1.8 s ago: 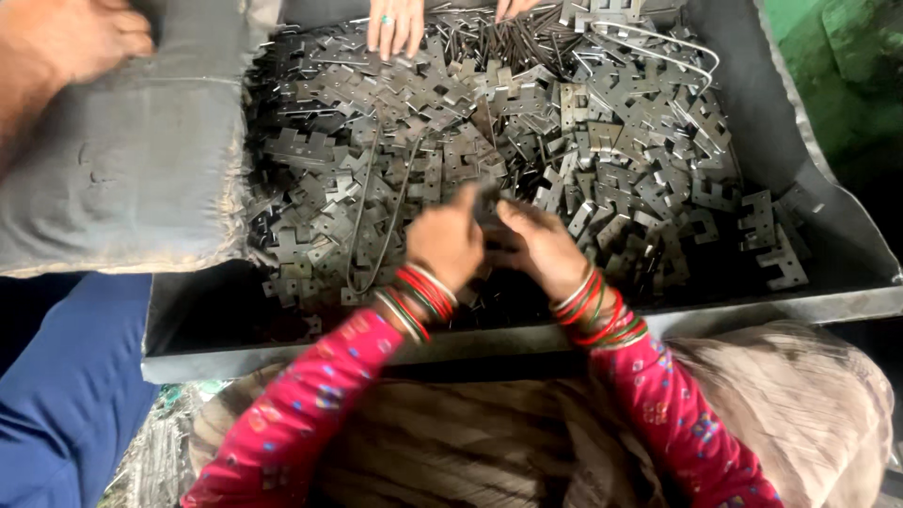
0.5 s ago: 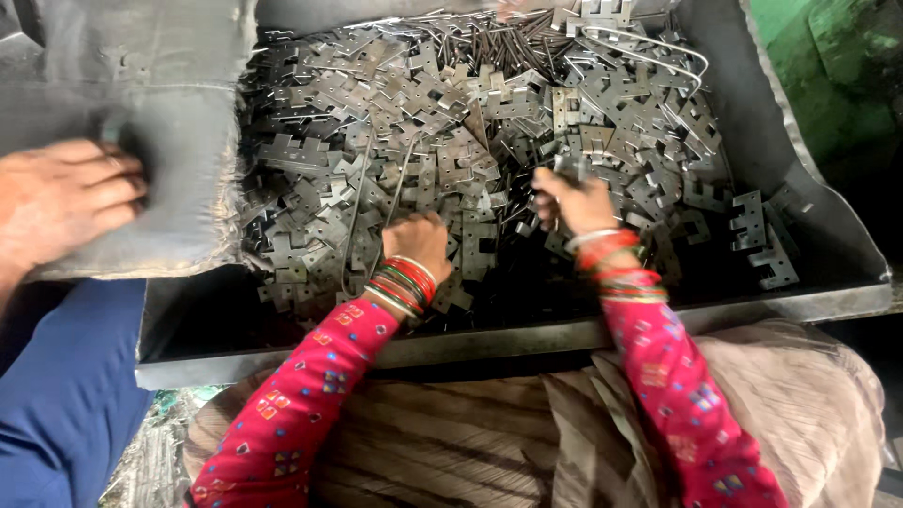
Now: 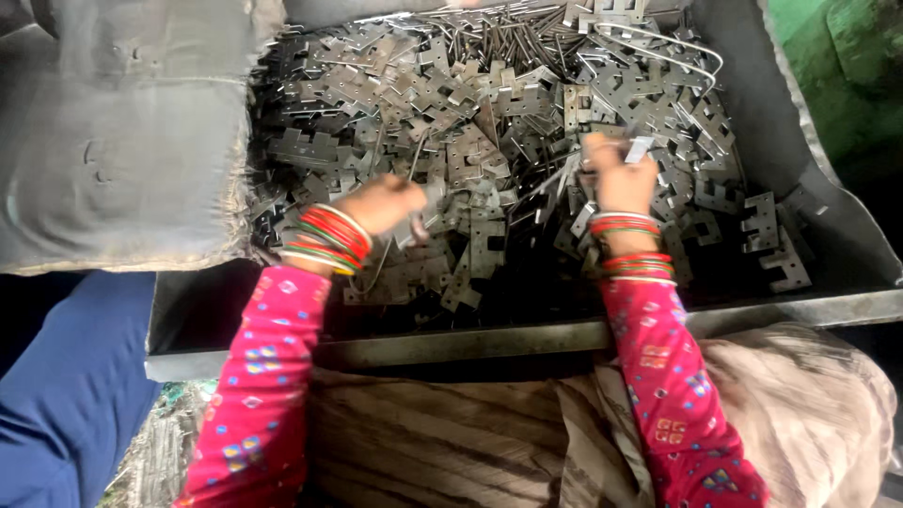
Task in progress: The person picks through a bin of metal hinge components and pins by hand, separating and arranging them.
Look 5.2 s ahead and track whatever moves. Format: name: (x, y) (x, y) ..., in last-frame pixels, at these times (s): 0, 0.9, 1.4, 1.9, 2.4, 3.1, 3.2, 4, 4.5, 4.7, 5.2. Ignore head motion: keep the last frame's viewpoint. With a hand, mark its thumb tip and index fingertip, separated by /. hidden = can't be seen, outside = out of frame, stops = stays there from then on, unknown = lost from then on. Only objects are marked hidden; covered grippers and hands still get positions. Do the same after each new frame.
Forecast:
notched steel hinge leaf: (628, 150) (344, 152) (160, 154) (160, 154) (160, 154) (160, 154) (160, 154) hidden hidden hidden hidden
notched steel hinge leaf: (423, 212) (176, 108) (183, 159) (183, 159) (183, 159) (183, 159) (183, 159) hidden hidden hidden hidden
notched steel hinge leaf: hidden hidden hidden (469, 211) (426, 138) (440, 150) (448, 154) (286, 154) (163, 154) stops
notched steel hinge leaf: hidden hidden (645, 161) (546, 200) (621, 191) (610, 179) (608, 179) (376, 166) (140, 153) stops
notched steel hinge leaf: hidden hidden hidden hidden hidden hidden hidden (602, 185) (669, 191) (611, 207) (537, 205)
left hand: (421, 205)/(417, 219) (173, 139)/(171, 139) (479, 221)/(449, 227) (472, 219)/(457, 206) (413, 140)/(410, 134) (426, 173)/(434, 154) (431, 174)/(437, 153) (150, 130)/(138, 120) (478, 260)/(456, 254) (465, 270)/(460, 268) (464, 254)/(459, 238)
right hand: (591, 143)/(592, 149) (534, 176)/(553, 168) (633, 160)/(650, 139) (542, 205)/(544, 195) (618, 157)/(609, 163) (589, 198)/(611, 182) (596, 197)/(614, 181) (632, 164)/(636, 163) (736, 159)/(694, 157) (647, 161)/(594, 180) (512, 225)/(512, 221)

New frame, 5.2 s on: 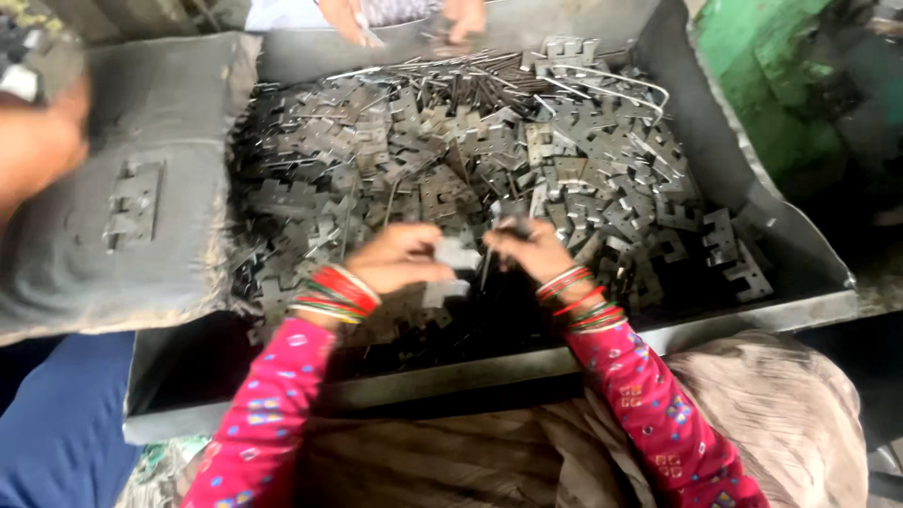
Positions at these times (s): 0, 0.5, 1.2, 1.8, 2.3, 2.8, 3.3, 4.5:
notched steel hinge leaf: (514, 226) (490, 229) (321, 214) (117, 196) (117, 196) (117, 196) (117, 196) hidden
notched steel hinge leaf: (451, 271) (473, 232) (339, 173) (139, 196) (139, 196) (139, 196) (139, 196) hidden
notched steel hinge leaf: hidden hidden hidden (570, 227) (611, 217) (471, 280) (570, 231) hidden
notched steel hinge leaf: hidden hidden hidden hidden hidden (434, 251) (408, 206) hidden
left hand: (446, 275)/(441, 260) (484, 248)/(458, 219) (354, 184)/(355, 157) (286, 157)/(275, 155) (432, 282)/(431, 285) (432, 222)/(423, 221) (404, 175)/(418, 187) (226, 156)/(190, 129)
right hand: (493, 246)/(493, 242) (504, 219)/(481, 225) (559, 263)/(577, 224) (556, 225)/(580, 218) (624, 197)/(606, 185) (475, 299)/(482, 275) (576, 198)/(563, 202) (605, 193)/(598, 178)

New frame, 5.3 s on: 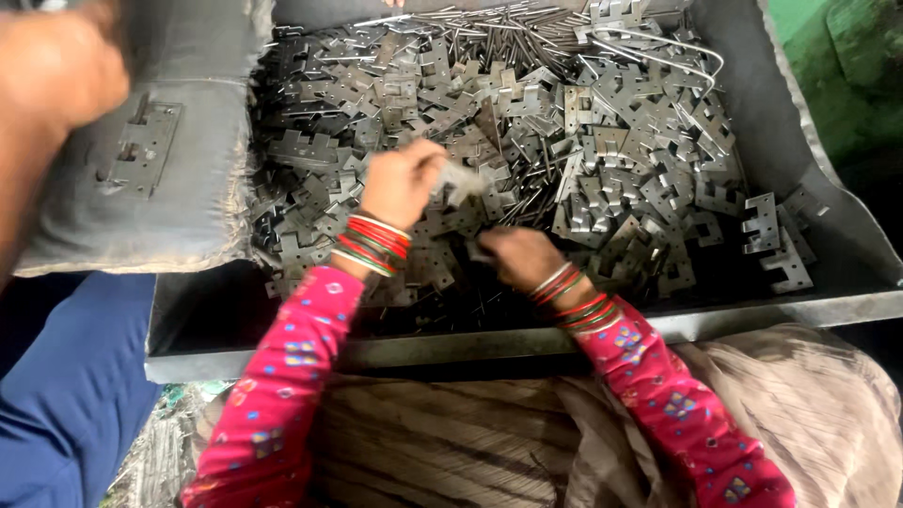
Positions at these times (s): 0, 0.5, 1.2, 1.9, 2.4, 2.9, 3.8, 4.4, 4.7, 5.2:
notched steel hinge leaf: (483, 250) (597, 204) (369, 175) (130, 144) (130, 144) hidden hidden hidden hidden hidden
notched steel hinge leaf: (461, 181) (428, 160) (292, 153) (150, 146) (150, 146) hidden hidden hidden hidden hidden
notched steel hinge leaf: hidden hidden hidden (552, 219) (516, 262) (608, 201) (338, 156) (148, 125) hidden hidden
notched steel hinge leaf: hidden hidden hidden hidden hidden (435, 180) (280, 149) (170, 127) hidden hidden
notched steel hinge leaf: hidden hidden hidden hidden hidden hidden (587, 174) (651, 124) (531, 213) (606, 181)
left hand: (438, 164)/(440, 157) (423, 167)/(434, 128) (380, 154)/(382, 128) (393, 181)/(390, 172) (454, 256)/(454, 253) (426, 141)/(421, 148) (162, 126)/(151, 117) (461, 224)/(462, 201) (456, 208)/(454, 201) (424, 157)/(429, 150)
right hand: (497, 261)/(489, 246) (594, 173)/(575, 182) (558, 272)/(560, 255) (579, 210)/(570, 202) (510, 279)/(515, 270) (592, 197)/(586, 193) (576, 194)/(597, 183) (665, 170)/(661, 147) (523, 234)/(518, 227) (572, 190)/(568, 189)

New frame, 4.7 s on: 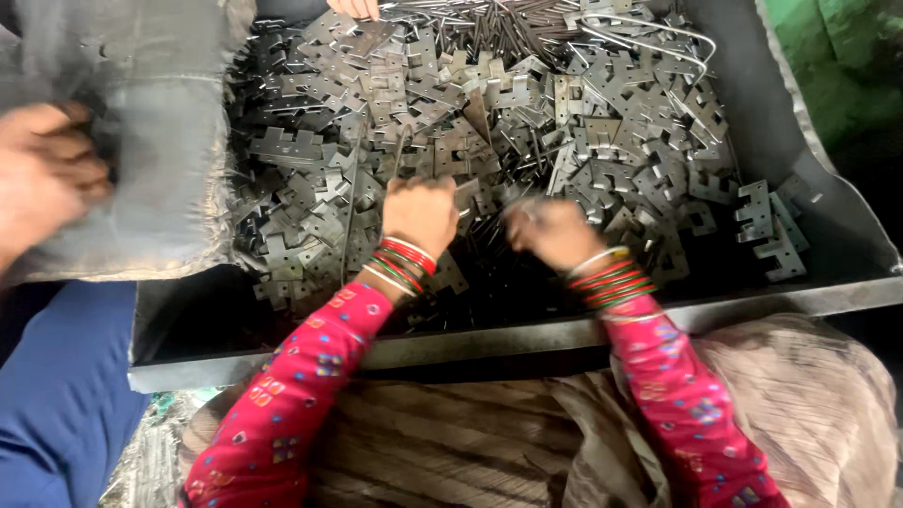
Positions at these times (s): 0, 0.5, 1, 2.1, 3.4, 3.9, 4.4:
notched steel hinge leaf: (522, 207) (597, 173) (497, 203) hidden hidden hidden hidden
notched steel hinge leaf: hidden (423, 157) (470, 191) hidden hidden hidden hidden
notched steel hinge leaf: hidden hidden hidden (622, 173) (633, 167) (499, 201) (385, 188)
notched steel hinge leaf: hidden hidden hidden hidden (395, 141) (474, 191) (367, 181)
left hand: (446, 204)/(443, 197) (410, 153)/(416, 145) (452, 213)/(451, 190) (459, 227)/(461, 217) (392, 129)/(394, 125) (460, 220)/(454, 189) (133, 123)/(93, 99)
right hand: (515, 228)/(510, 221) (563, 183)/(559, 181) (494, 212)/(487, 201) (608, 176)/(601, 154) (598, 171)/(602, 167) (505, 204)/(495, 211) (579, 202)/(595, 174)

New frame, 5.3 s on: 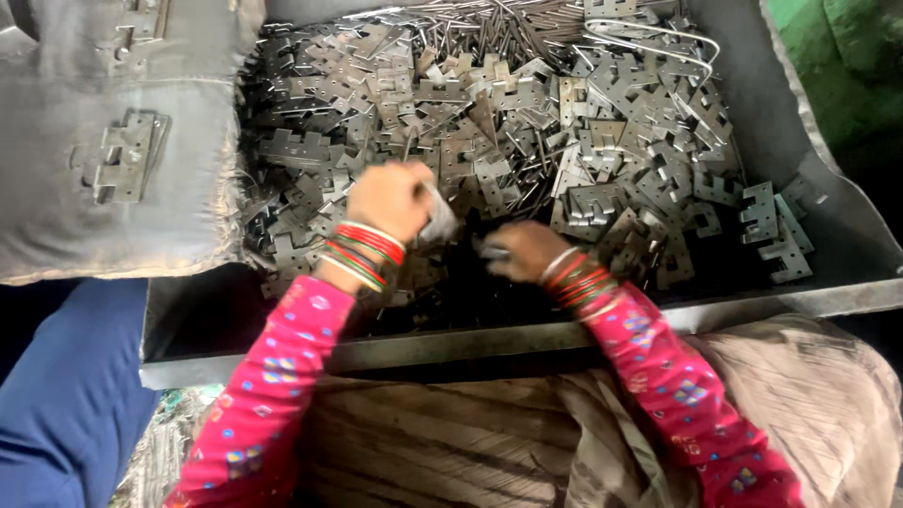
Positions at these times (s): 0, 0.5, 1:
notched steel hinge leaf: (494, 250) (584, 192) (494, 189)
notched steel hinge leaf: (436, 214) (411, 126) (452, 172)
left hand: (426, 191)/(430, 184) (390, 168)/(397, 116) (433, 194)/(432, 165)
right hand: (498, 265)/(491, 247) (574, 166)/(565, 166) (500, 209)/(508, 200)

